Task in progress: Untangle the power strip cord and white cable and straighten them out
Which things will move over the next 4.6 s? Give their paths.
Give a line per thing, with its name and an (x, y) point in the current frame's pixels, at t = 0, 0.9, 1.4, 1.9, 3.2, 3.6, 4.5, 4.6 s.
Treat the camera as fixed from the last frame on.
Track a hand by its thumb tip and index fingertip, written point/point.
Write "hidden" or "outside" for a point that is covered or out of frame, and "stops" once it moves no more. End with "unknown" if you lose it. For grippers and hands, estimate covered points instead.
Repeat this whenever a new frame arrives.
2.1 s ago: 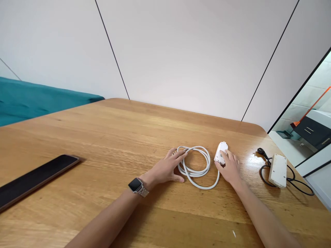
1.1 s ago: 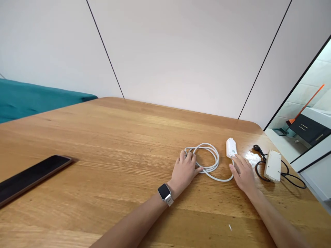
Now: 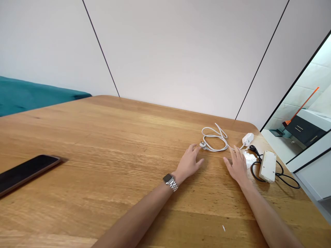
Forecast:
cream power strip with black cord: (268, 167) (268, 167) (265, 170) (246, 171) (253, 173) (254, 173) (263, 193) (261, 192)
left hand: (202, 159)/(202, 149) (192, 171)/(187, 176) (192, 171)/(188, 175) (203, 184)/(205, 165) (189, 186)/(199, 182) (196, 168)/(198, 161) (213, 133)/(198, 128) (216, 136)/(200, 131)
right hand: (225, 157)/(229, 147) (243, 150)/(248, 144) (236, 150)/(239, 149) (199, 178)/(197, 171) (212, 157)/(210, 150) (214, 157)/(214, 159) (223, 130)/(222, 134) (226, 130)/(227, 134)

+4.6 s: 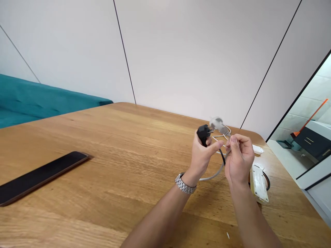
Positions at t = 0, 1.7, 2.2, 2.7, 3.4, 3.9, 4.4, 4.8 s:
white power strip with white cable: (257, 149) (250, 148) (249, 148) (245, 149) (251, 148) stops
cream power strip with black cord: (260, 184) (239, 190) (237, 190) (236, 187) (239, 188) (241, 177) (252, 180) (249, 181)
right hand: (233, 137)/(233, 141) (185, 172)/(186, 159) (190, 183)/(189, 186) (201, 174)/(195, 178) (202, 194)/(203, 196) (219, 181)/(220, 185) (223, 177)/(229, 182) (225, 184)/(234, 184)

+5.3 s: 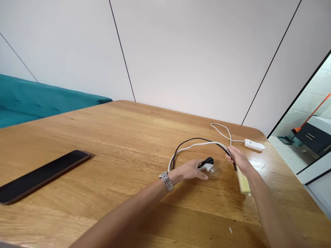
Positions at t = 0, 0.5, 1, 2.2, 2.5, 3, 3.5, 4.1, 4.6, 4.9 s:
white power strip with white cable: (254, 145) (254, 147) (257, 146) (253, 146) (253, 146) (252, 145) (252, 145) (247, 147) (223, 155) (216, 156)
cream power strip with black cord: (243, 179) (233, 186) (224, 184) (232, 193) (239, 185) (233, 182) (212, 181) (207, 172) (196, 166) (194, 168)
left hand: (210, 178)/(211, 173) (217, 146)/(222, 143) (188, 123)/(196, 133) (206, 164)/(211, 159) (203, 152)/(203, 156) (179, 142)/(177, 147) (194, 155)/(190, 150) (209, 185)/(219, 176) (213, 179)/(215, 165) (224, 176)/(225, 160)
right hand: (227, 147)/(226, 154) (212, 152)/(211, 155) (238, 146)/(233, 156) (210, 158)/(200, 158) (212, 159)/(204, 154) (211, 191)/(209, 191) (221, 179)/(222, 180) (240, 151)/(244, 146) (228, 154)/(227, 154) (225, 158)/(220, 160)

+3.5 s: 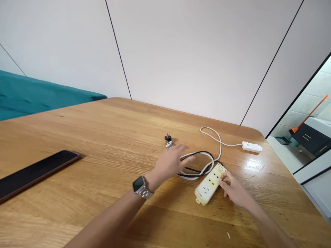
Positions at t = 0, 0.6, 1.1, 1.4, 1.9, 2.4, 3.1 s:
white power strip with white cable: (252, 147) (246, 148) (222, 156) (214, 157) (186, 140) (163, 126) (163, 126)
cream power strip with black cord: (210, 184) (205, 174) (194, 168) (191, 170) (168, 155) (148, 142) (148, 142)
left hand: (192, 157)/(187, 151) (207, 187)/(217, 178) (211, 181)/(214, 167) (222, 178)/(224, 162) unknown
right hand: (219, 181)/(220, 182) (238, 152)/(243, 147) (226, 156)/(226, 155) (224, 159)/(219, 161) (228, 159)/(223, 163) (228, 160)/(233, 169) (229, 159)/(236, 167)

